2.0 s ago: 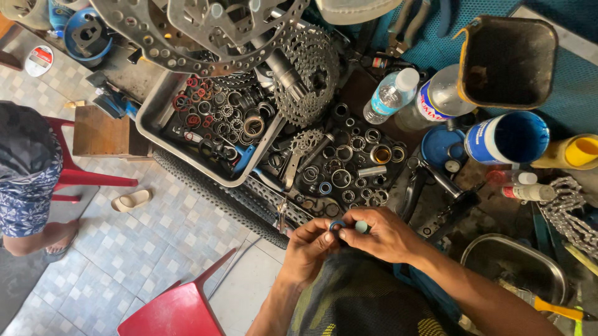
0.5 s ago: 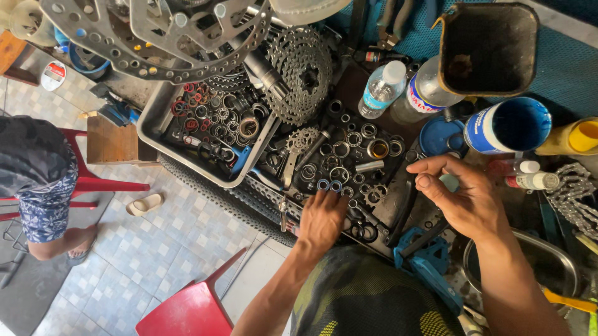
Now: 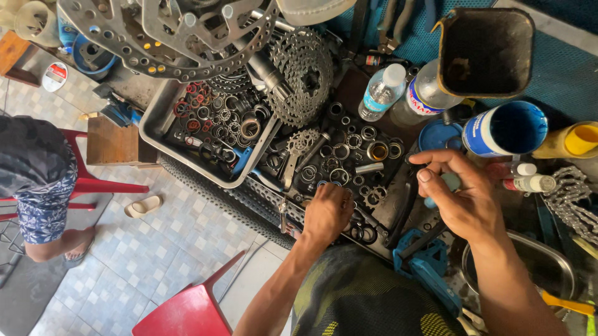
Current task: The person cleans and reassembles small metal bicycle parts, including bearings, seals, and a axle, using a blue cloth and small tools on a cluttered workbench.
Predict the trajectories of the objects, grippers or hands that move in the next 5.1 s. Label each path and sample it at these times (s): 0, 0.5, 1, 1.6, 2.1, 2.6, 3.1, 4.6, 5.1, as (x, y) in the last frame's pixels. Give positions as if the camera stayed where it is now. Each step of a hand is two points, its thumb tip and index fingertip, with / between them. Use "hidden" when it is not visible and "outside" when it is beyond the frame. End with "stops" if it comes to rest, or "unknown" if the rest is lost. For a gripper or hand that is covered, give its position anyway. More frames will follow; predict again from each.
teal grease syringe: (443, 188) (432, 213) (407, 224) (400, 229) (406, 235) (380, 158) hidden (361, 147) (371, 180)
steel cartridge bearing: hidden (351, 205) (359, 212) (372, 221) (366, 219) (334, 233) (315, 231) (313, 213) (319, 200)
left hand: (349, 199)/(345, 197) (337, 208)/(350, 208) (343, 212)/(355, 215) (356, 219)/(370, 225) (348, 219)/(362, 223) (321, 235)/(328, 235) (304, 233)/(311, 233) (304, 218)/(311, 216) (309, 205)/(317, 203)
right hand: (422, 175)/(416, 161) (487, 191)/(445, 180) (449, 207)/(428, 201) (435, 216)/(436, 221) (437, 222)/(438, 225) (358, 158)/(354, 147) (329, 162)/(333, 155) (341, 154)/(344, 153) (346, 191)/(346, 192)

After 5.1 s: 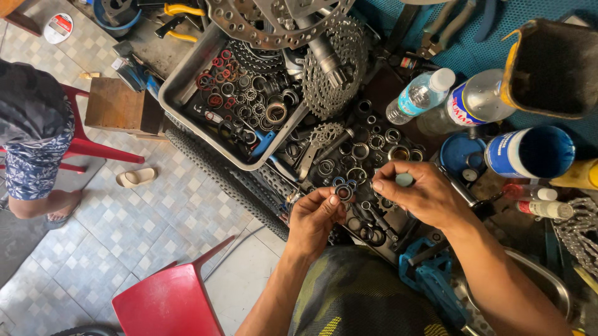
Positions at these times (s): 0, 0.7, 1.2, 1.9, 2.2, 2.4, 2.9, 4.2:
teal grease syringe: (403, 180) (388, 191) (381, 193) (378, 197) (383, 197) (384, 198) (387, 206) (421, 223)
steel cartridge bearing: (343, 192) (350, 197) (347, 196) (347, 196) (348, 197) (348, 196) (345, 200) (367, 211)
left hand: (333, 196)/(342, 196) (344, 202)/(350, 196) (341, 202)/(344, 202) (344, 203)/(347, 197) (338, 199)/(346, 198) (337, 199)/(345, 196) (335, 202)/(344, 202) (357, 216)/(366, 213)
right hand: (376, 187)/(374, 189) (360, 198)/(365, 195) (355, 199)/(358, 194) (353, 202)/(357, 202) (358, 198)/(361, 202) (358, 198)/(360, 194) (365, 210)/(355, 198) (454, 196)/(446, 186)

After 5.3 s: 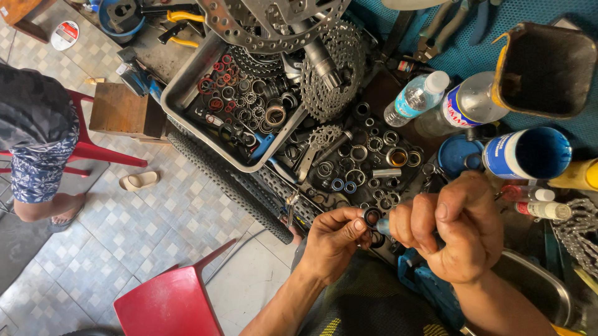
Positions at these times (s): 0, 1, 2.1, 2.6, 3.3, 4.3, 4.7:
teal grease syringe: (416, 234) (375, 158) hidden (373, 153) (385, 205) (380, 204) (369, 226)
steel cartridge bearing: (372, 217) (280, 202) (282, 200) (291, 199) (341, 199) (348, 207) (343, 224)
left hand: (359, 221)/(367, 218) (271, 209)/(278, 206) (274, 208)/(280, 205) (283, 204)/(290, 203) (329, 204)/(337, 201) (342, 215)/(346, 211) (339, 227)/(341, 224)
right hand: (442, 211)/(445, 215) (363, 157)/(359, 153) (353, 170)/(352, 162) (357, 157)/(359, 153) (362, 212)/(359, 203) (357, 210)/(359, 205) (350, 233)/(354, 228)

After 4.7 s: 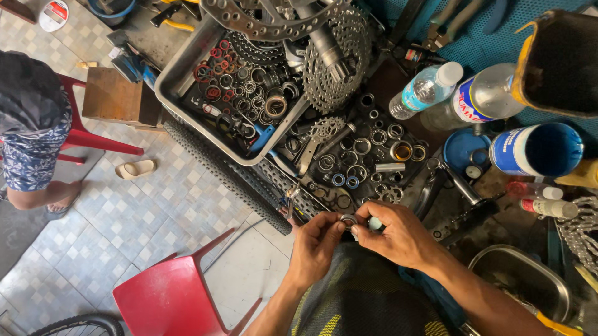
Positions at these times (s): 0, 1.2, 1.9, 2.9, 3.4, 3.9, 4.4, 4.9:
teal grease syringe: (375, 224) (421, 193) hidden (504, 167) outside outside outside outside
steel cartridge bearing: (348, 221) (348, 201) hidden hidden hidden hidden hidden hidden
left hand: (343, 224)/(345, 221) (360, 208)/(350, 213) (348, 198)/(359, 186) (360, 179)/(376, 168) (376, 175)/(380, 164) (360, 173)/(349, 175) (353, 177)/(345, 181) (395, 211)/(390, 206)
right hand: (354, 231)/(358, 225) (403, 194)/(405, 184) (383, 190)/(390, 172) (490, 169)/(512, 120) (593, 181)/outside outside outside outside

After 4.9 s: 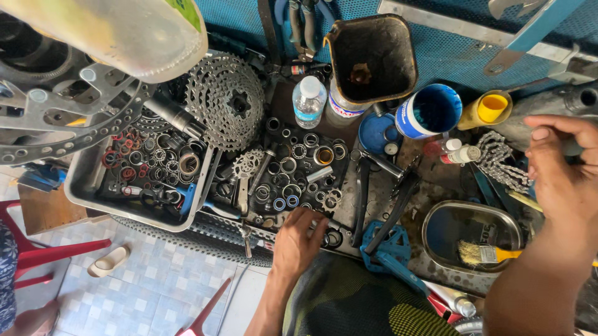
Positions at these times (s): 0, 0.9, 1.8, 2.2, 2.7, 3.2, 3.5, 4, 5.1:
teal grease syringe: (565, 154) hidden (317, 189) (320, 205) (331, 183) (325, 203) (324, 206) (328, 207) (334, 207)
dark hollow metal axle: (261, 172) (265, 166) (274, 193) (286, 197) (263, 201) (282, 203) (288, 204) (290, 203) (285, 216)
left hand: (325, 221)/(320, 218) (255, 187)/(248, 182) (243, 188)/(238, 181) (285, 223)/(278, 200) (269, 213)/(268, 192) (295, 224)/(283, 195) (298, 228)/(286, 201) (304, 231)/(287, 200) (307, 237)/(291, 211)
right hand: (539, 129)/(537, 122) (499, 135)/(496, 127) (293, 208)/(286, 177) (306, 232)/(288, 201) (327, 182)/(318, 147) (374, 161)/(329, 151) (350, 161)/(320, 163) (337, 167)/(322, 168) (336, 171)/(331, 172)

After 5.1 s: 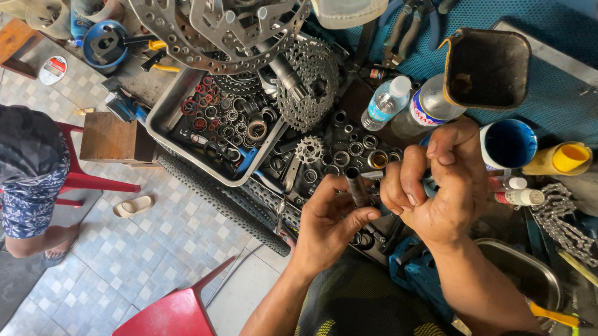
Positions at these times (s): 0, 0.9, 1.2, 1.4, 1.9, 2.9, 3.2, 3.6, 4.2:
teal grease syringe: (428, 187) (425, 190) (425, 190) (427, 188) (426, 190) (409, 181) (412, 182) (414, 186) (417, 175)
dark hollow metal axle: (358, 190) (358, 188) (359, 189) (359, 193) (361, 199) (344, 188) (352, 193) (350, 201) (303, 222)
left hand: (376, 214)/(366, 187) (369, 216)/(367, 192) (369, 216)/(371, 186) (367, 218)/(373, 193) (360, 216)/(370, 194) (360, 213)/(363, 191) (358, 215)/(363, 188) (349, 211)/(360, 192) (312, 222)/(315, 212)
right hand: (441, 154)/(439, 153) (437, 154)/(436, 157) (438, 153)/(434, 157) (438, 152)/(437, 155) (434, 154)/(433, 157) (414, 142)/(412, 147) (420, 145)/(415, 153) (422, 146)/(419, 154) (407, 139)/(398, 135)

